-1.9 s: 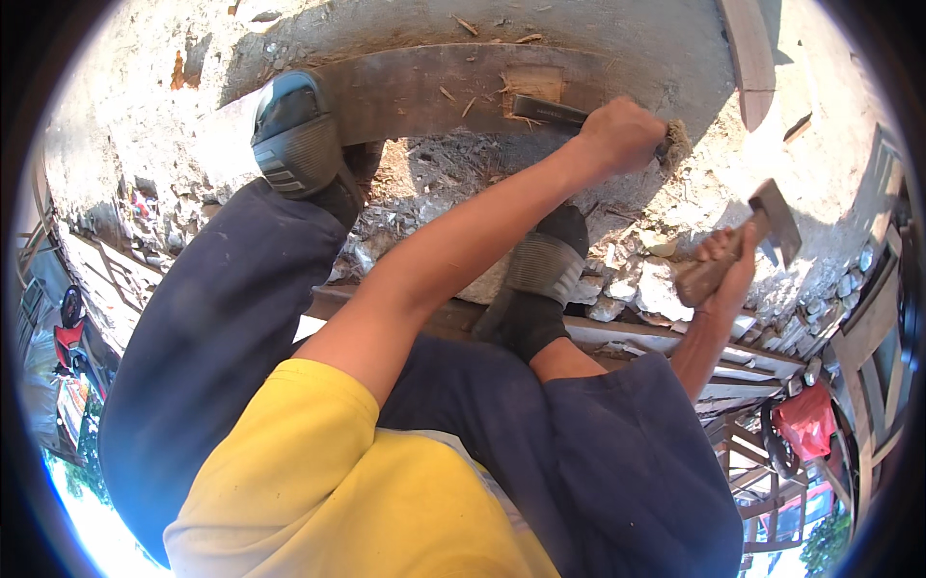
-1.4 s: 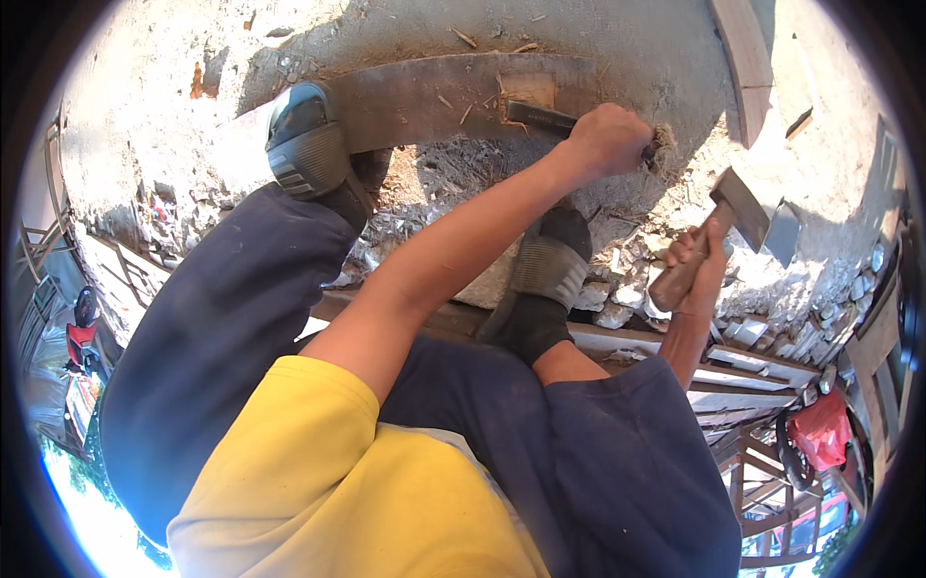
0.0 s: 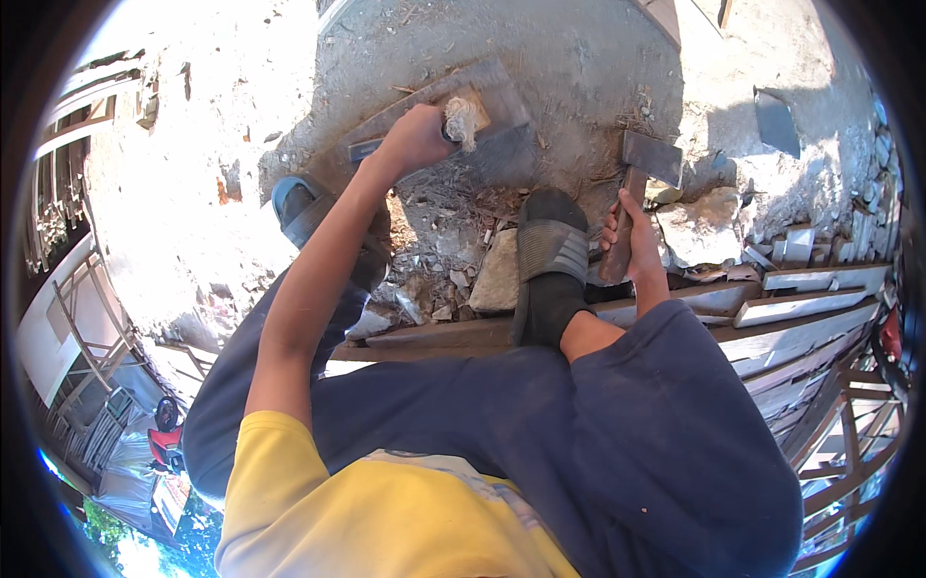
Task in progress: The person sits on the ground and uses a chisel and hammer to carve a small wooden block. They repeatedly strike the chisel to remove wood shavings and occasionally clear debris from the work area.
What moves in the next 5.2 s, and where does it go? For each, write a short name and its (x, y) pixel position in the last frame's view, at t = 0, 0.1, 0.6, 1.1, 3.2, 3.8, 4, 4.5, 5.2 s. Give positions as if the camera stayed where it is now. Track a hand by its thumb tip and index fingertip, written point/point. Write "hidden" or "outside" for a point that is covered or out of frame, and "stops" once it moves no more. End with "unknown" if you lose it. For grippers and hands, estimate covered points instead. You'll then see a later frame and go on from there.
steel chisel with frayed handle: (451, 124) (437, 112) (361, 73) (345, 112) (457, 173) (583, 146) (576, 141) (567, 133) (566, 123)
wooden-handled hatchet hammer: (634, 195) (631, 195) (632, 195) (635, 202) (644, 206) (643, 217) (646, 216) (641, 206) (751, 189)
notched wooden plank: (405, 150) (405, 150) (405, 150) (381, 143) (413, 202) (400, 204) stops
left hand: (461, 140)/(450, 130) (455, 130)/(443, 122) (387, 81)/(366, 99) (380, 116)/(335, 129) (480, 206)/(455, 127) (638, 157)/(631, 139) (634, 160)/(631, 135) (632, 161)/(626, 141) (628, 130)/(620, 120)
right hand: (625, 192)/(616, 211) (623, 192)/(614, 210) (623, 191)/(615, 210) (629, 193)/(620, 210) (644, 175)/(632, 188) (650, 176)/(637, 187) (649, 178)/(638, 190) (644, 174)/(632, 188) (759, 161)/(734, 172)

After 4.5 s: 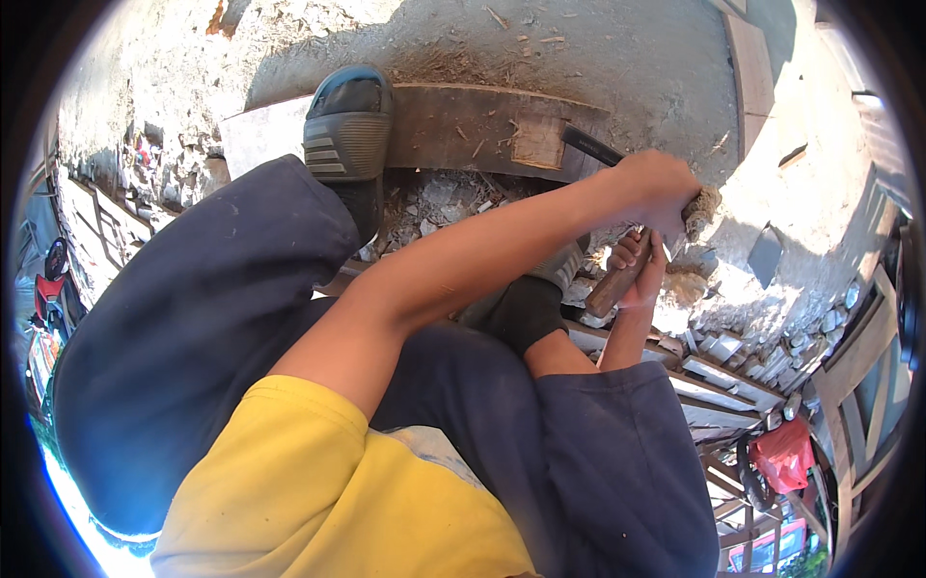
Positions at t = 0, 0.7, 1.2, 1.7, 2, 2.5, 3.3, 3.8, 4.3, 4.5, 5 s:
steel chisel with frayed handle: (628, 168) (629, 156) (624, 154) (619, 153) (624, 154) (619, 148) (608, 141) (614, 148) (612, 165) stops
wooden-handled hatchet hammer: (637, 257) (737, 306) (742, 287) (746, 285) (710, 271) (711, 262) (750, 282) (713, 279) (740, 321) (698, 274) (698, 263)
left hand: (669, 230)/(671, 209) (679, 202)/(673, 186) (673, 196)/(666, 182) (667, 192)/(666, 185) (672, 192)/(668, 180) (668, 181)/(666, 170) (659, 177)/(657, 163) (671, 196)/(664, 176) (657, 214)/(656, 201) (662, 210)/(659, 199) (659, 202)/(659, 194)
right hand: (655, 234)/(638, 238) (756, 293)/(732, 285) (754, 268)/(731, 270) (761, 270)/(736, 270) (716, 248)/(693, 258) (709, 239)/(689, 250) (761, 264)/(747, 259) (723, 282)/(706, 260) (756, 309)/(736, 299) (703, 275)/(682, 274) (709, 264)/(691, 265)

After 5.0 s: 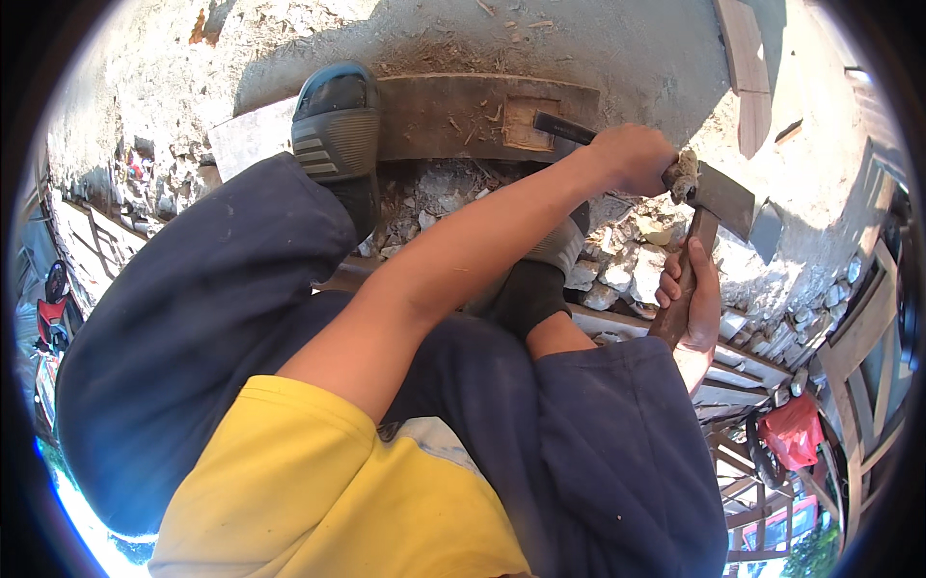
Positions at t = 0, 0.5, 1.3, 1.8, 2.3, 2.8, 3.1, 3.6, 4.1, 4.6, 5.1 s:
steel chisel with frayed handle: (605, 143) (604, 142) (598, 139) (599, 130) (595, 132) (587, 129) (587, 133) (577, 128) (610, 140) (611, 132) (610, 132)
wooden-handled hatchet hammer: (699, 243) (693, 238) (739, 261) (735, 253) (736, 246) (714, 230) (696, 233) (689, 232) (705, 263) (746, 263) (749, 262)
left hand: (657, 183)/(657, 175) (658, 178)/(655, 171) (648, 168)/(641, 162) (650, 161)/(646, 151) (643, 159)/(638, 152) (640, 160)/(632, 152) (630, 161)/(630, 151) (625, 156)/(619, 145) (666, 176)/(658, 157) (666, 165)/(663, 149) (662, 161)/(657, 150)
right hand: (710, 243)/(692, 245) (712, 242)/(696, 243) (741, 244)/(725, 244) (735, 237)/(725, 237) (731, 228)/(723, 228) (683, 225)/(682, 219) (688, 237)/(685, 228) (675, 238)/(671, 228) (706, 263)/(701, 251) (730, 256)/(729, 244) (733, 245)/(732, 240)

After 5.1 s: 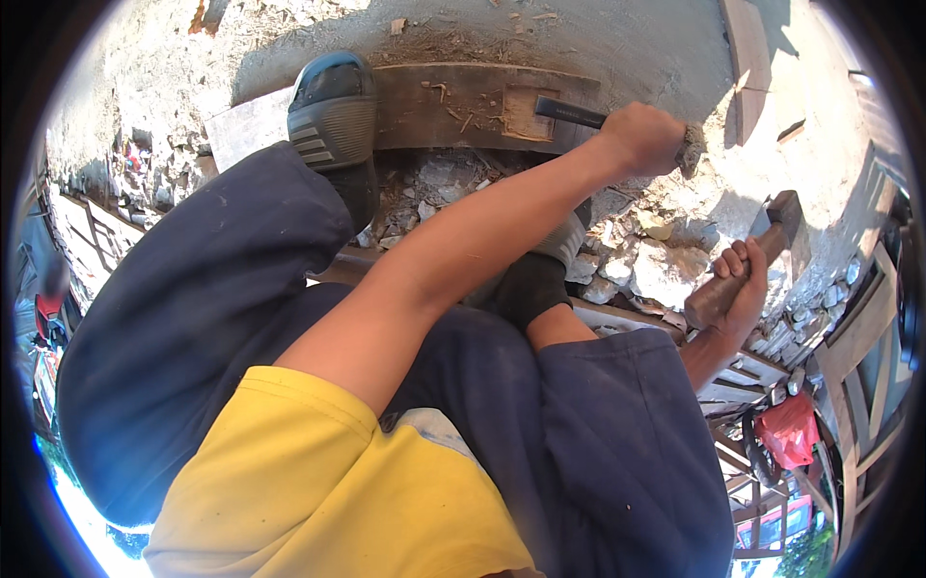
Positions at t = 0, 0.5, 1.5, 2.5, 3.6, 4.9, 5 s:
steel chisel with frayed handle: (613, 124) (609, 122) (592, 128) (583, 126) (589, 126) (580, 130) (580, 129)
wooden-handled hatchet hammer: (752, 257) (740, 264) (715, 241) (678, 215) (721, 249) (713, 244) (669, 220)
left hand: (666, 154)/(661, 143) (665, 146)/(657, 141) (650, 145)/(643, 136) (641, 150)/(635, 137) (653, 155)/(644, 135) (638, 154)/(633, 138) (639, 152)/(634, 136)
right hand: (736, 240)/(736, 235) (730, 243)/(728, 243) (700, 226)/(696, 225) (677, 221)/(675, 222) (720, 245)/(713, 241) (686, 232)/(685, 235) (651, 228)/(653, 229)

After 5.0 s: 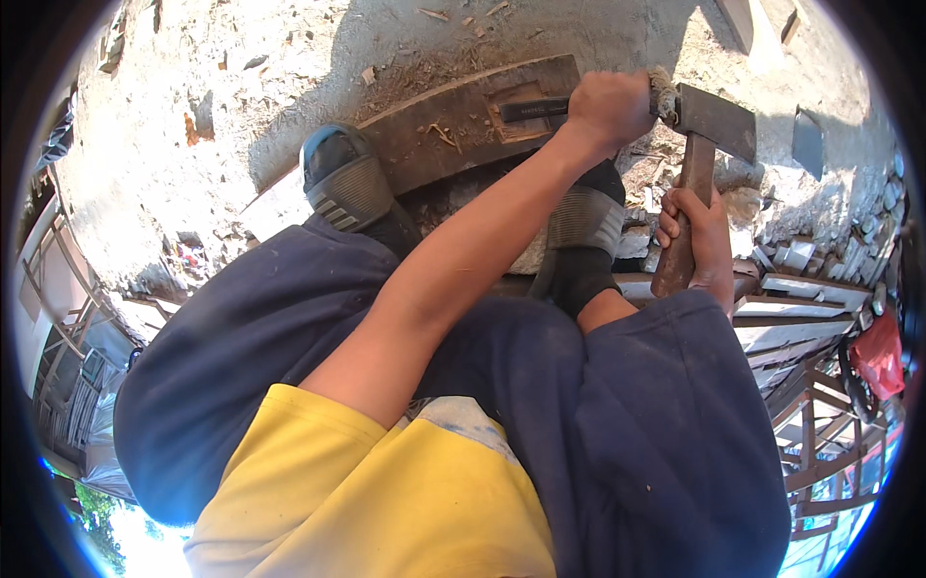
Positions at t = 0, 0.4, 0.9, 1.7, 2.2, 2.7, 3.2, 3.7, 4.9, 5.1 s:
steel chisel with frayed handle: (579, 105) (582, 103) (574, 104) (598, 106) (599, 68) (595, 80) (605, 77) (599, 79) stops
wooden-handled hatchet hammer: (696, 173) (760, 178) (744, 171) (720, 209) (715, 213) (758, 236) (754, 193) (731, 178) (738, 174) (804, 193)
left hand: (645, 108)/(634, 93) (644, 106)/(632, 94) (631, 100)/(622, 87) (677, 127)/(667, 102) (678, 89)/(663, 62) (668, 102)/(662, 77) (672, 98)/(661, 75) (671, 92)/(660, 74) (654, 87)/(652, 75) (652, 88)/(651, 75)
right hand: (680, 188)/(683, 187) (735, 175)/(734, 176) (721, 162)/(717, 165) (709, 219)/(712, 215) (697, 208)/(699, 212) (757, 232)/(751, 234) (739, 183)/(737, 189) (708, 176)/(710, 179) (719, 168)/(721, 173) (792, 161)/(789, 169)

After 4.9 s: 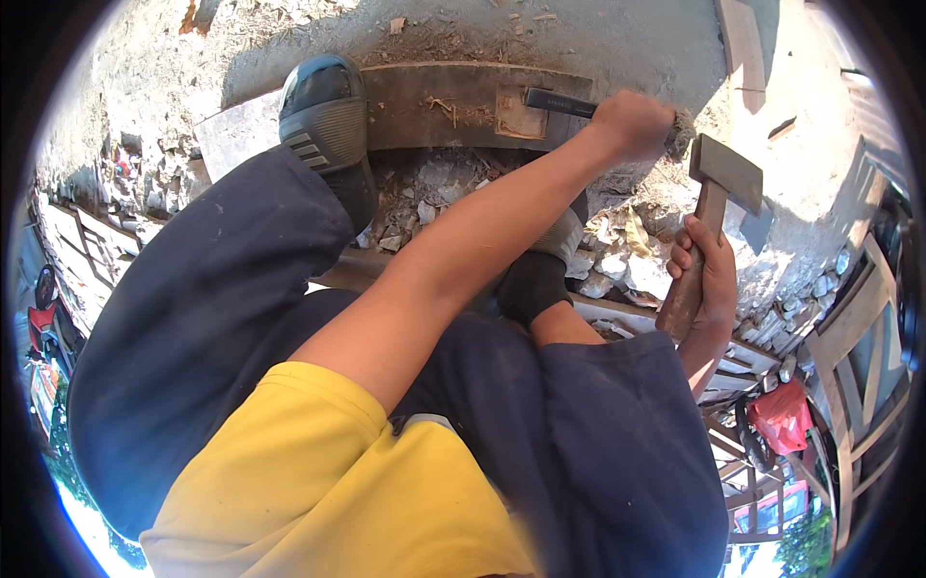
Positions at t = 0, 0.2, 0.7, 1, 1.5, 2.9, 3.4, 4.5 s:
wooden-handled hatchet hammer: (706, 224) (754, 255) (738, 244) (683, 204) (731, 231) (626, 234) (702, 255) (736, 238)
left hand: (652, 132)/(654, 123) (649, 133)/(652, 122) (651, 127)/(647, 119) (647, 127)/(644, 120) (645, 128)/(642, 120) (655, 159)/(651, 125) (659, 137)/(657, 108) (652, 136)/(643, 116)
right hand: (692, 214)/(691, 219) (752, 228)/(747, 234) (731, 228)/(729, 232) (675, 200)/(673, 205) (712, 213)/(711, 217) (622, 221)/(623, 226) (695, 248)/(690, 248) (726, 220)/(723, 223)

